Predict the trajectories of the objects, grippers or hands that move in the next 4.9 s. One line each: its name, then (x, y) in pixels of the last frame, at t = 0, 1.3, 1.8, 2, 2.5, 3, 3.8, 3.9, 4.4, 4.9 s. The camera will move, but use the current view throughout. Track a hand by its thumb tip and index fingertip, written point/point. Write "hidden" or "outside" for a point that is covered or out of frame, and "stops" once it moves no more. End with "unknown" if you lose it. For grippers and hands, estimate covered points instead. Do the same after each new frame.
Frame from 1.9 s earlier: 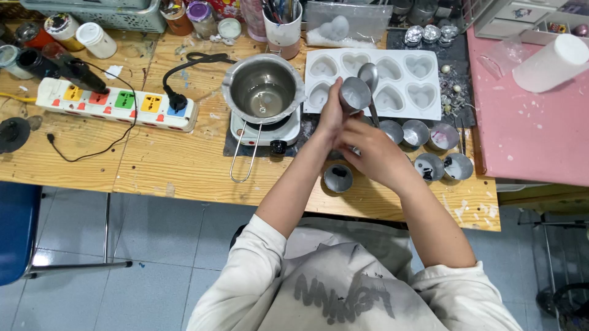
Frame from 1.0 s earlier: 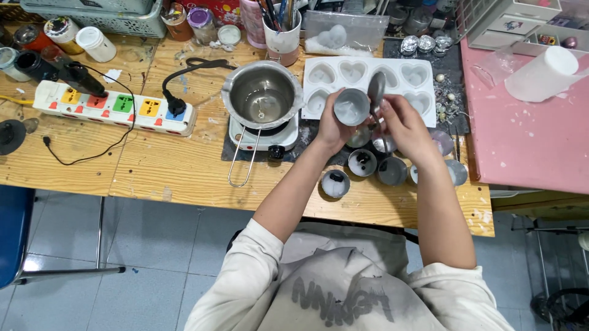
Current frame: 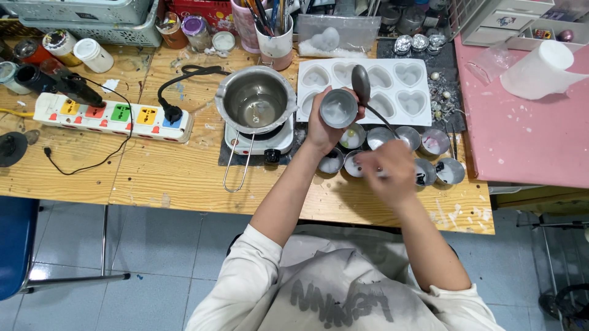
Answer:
metal spoon: (365, 99) (354, 109) (350, 106) (349, 107) (350, 117) (342, 120) (350, 117) (350, 115) (354, 105) (273, 78)
left hand: (325, 87)/(353, 100) (319, 93)/(348, 94) (310, 93)/(338, 89) (316, 98)/(341, 94) (327, 100)/(347, 110) (329, 94)/(350, 108) (324, 91)/(351, 107) (323, 91)/(350, 105) (315, 93)/(341, 96) (334, 96)/(351, 102)
right hand: (364, 161)/(361, 159) (377, 119)/(374, 113) (372, 115)/(371, 112) (373, 116)/(374, 112) (371, 126)/(371, 123) (362, 131)/(363, 129) (371, 130)/(370, 127) (370, 129)/(369, 125) (346, 100)/(361, 124) (268, 90)/(283, 63)

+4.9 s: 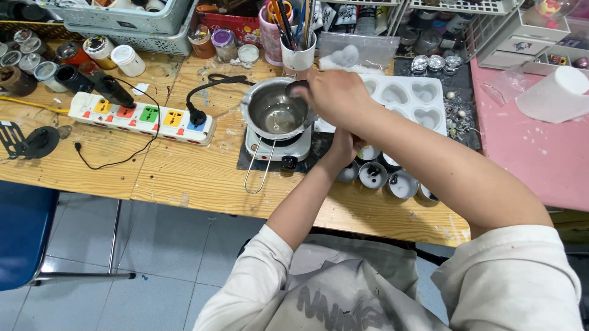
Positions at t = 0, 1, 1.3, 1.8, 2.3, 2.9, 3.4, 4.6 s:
small metal cup: (367, 125) (378, 138) (378, 137) (376, 131) (375, 129) (384, 132) (378, 130) (367, 134)
metal spoon: (300, 89) (389, 138) (401, 133) (391, 129) (398, 128) (400, 124) (398, 129) (374, 130)
left hand: (354, 110)/(370, 117) (378, 117)/(385, 139) (373, 115)/(375, 134) (364, 112)/(383, 121) (356, 118)/(388, 116) (367, 117)/(387, 114) (359, 113)/(388, 116) (357, 114)/(375, 124)
right hand: (294, 100)/(310, 77) (413, 152)/(386, 136) (432, 139)/(405, 121) (404, 135)/(405, 126) (417, 135)/(424, 131) (414, 131)/(418, 129) (413, 134)/(426, 141) (390, 145)/(389, 142)

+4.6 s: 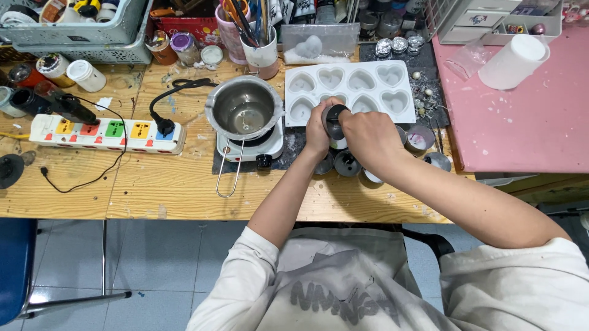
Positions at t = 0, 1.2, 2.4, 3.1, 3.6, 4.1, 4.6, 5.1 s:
metal spoon: (338, 116) (337, 132) (283, 84) (345, 113) (331, 109) (334, 115) (339, 119) (338, 119)
left hand: (322, 101)/(340, 109) (335, 107)/(342, 120) (330, 103)/(343, 109) (316, 101)/(337, 101) (309, 104)/(329, 98) (320, 101)/(341, 108) (332, 104)/(346, 114) (328, 104)/(342, 110)
right hand: (356, 129)/(355, 126) (358, 141)/(358, 137) (298, 79)/(302, 74) (365, 119)/(368, 119) (352, 118)/(353, 115) (352, 121)/(353, 120) (355, 129)/(356, 128) (355, 133)/(355, 131)

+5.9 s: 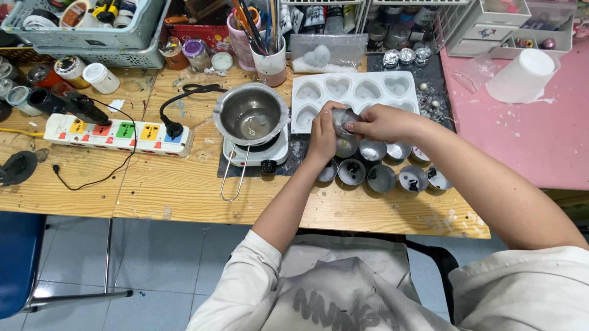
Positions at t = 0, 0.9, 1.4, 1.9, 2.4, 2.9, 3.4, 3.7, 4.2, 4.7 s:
metal spoon: (353, 118) (279, 92) (344, 95) (340, 111) (343, 119) (349, 113) (348, 115) (345, 111) (353, 129) (350, 129)
left hand: (326, 108)/(343, 111) (331, 110)/(341, 116) (316, 102)/(331, 111) (316, 106)/(334, 103) (319, 109)/(339, 115) (323, 110)/(340, 114) (322, 108)/(341, 114) (318, 106)/(340, 112) (328, 107)/(351, 117) (335, 110)/(353, 122)
right hand: (346, 126)/(364, 139) (271, 104)/(298, 95) (338, 99)/(354, 98) (360, 115)/(361, 111) (359, 120)/(359, 116) (350, 112)/(360, 118) (347, 116)/(356, 120) (348, 116)/(363, 117) (378, 134)/(374, 128) (378, 134)/(372, 123)

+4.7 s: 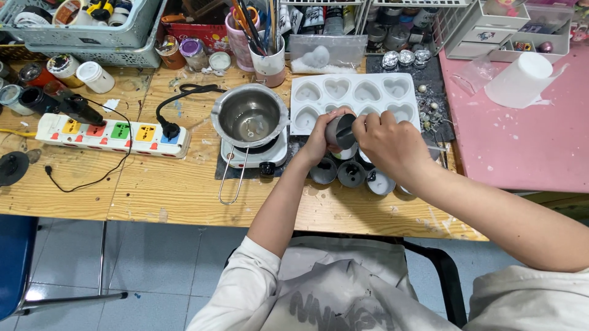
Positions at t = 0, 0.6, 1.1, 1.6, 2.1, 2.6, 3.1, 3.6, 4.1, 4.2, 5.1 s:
metal spoon: (349, 131) (345, 128) (345, 127) (349, 129) (353, 130) (292, 94) (265, 98) (339, 92) (346, 119) (345, 119) (343, 127)
left hand: (333, 111)/(351, 123) (327, 111)/(346, 118) (326, 115)/(342, 117) (335, 118)/(350, 119) (324, 115)/(345, 113) (319, 111)/(335, 121) (317, 110)/(338, 121) (317, 107)/(343, 110) (326, 114)/(346, 112) (327, 113)/(347, 114) (332, 109)/(344, 119)
right hand: (377, 136)/(371, 124) (362, 135)/(364, 134) (355, 136)/(357, 137) (351, 134)/(356, 145) (349, 126)/(359, 151) (285, 97)/(309, 117) (248, 106)/(267, 89) (335, 100)/(343, 91) (367, 125)/(368, 123) (366, 127)/(365, 123) (364, 135)/(354, 119)

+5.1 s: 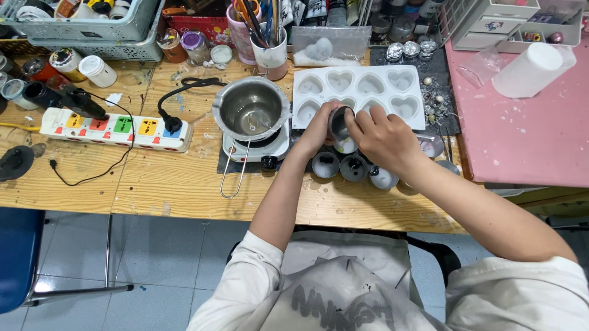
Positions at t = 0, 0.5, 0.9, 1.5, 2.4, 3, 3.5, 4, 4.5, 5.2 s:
small metal cup: (341, 123) (346, 124) (337, 118) (334, 115) (335, 122) (341, 126) (342, 134) (346, 132) (348, 126) (357, 133)
metal spoon: (343, 120) (355, 125) (361, 120) (344, 109) (337, 119) (343, 121) (345, 131) (347, 127) (352, 123) (362, 129)
left hand: (332, 102)/(346, 112) (335, 103)/(352, 112) (316, 100)/(343, 105) (314, 102)/(336, 97) (319, 107)/(342, 108) (333, 105)/(353, 118) (342, 114)/(338, 136) (344, 114)/(350, 133) (335, 107)/(354, 119) (349, 118)/(358, 130)
right hand: (364, 128)/(355, 112) (379, 127)/(364, 107) (371, 124)/(388, 129) (349, 115)/(364, 118) (358, 126)/(358, 123) (363, 129)/(361, 127) (363, 137)/(364, 135) (361, 138)/(363, 136) (367, 137)/(367, 137) (377, 139)/(377, 139)

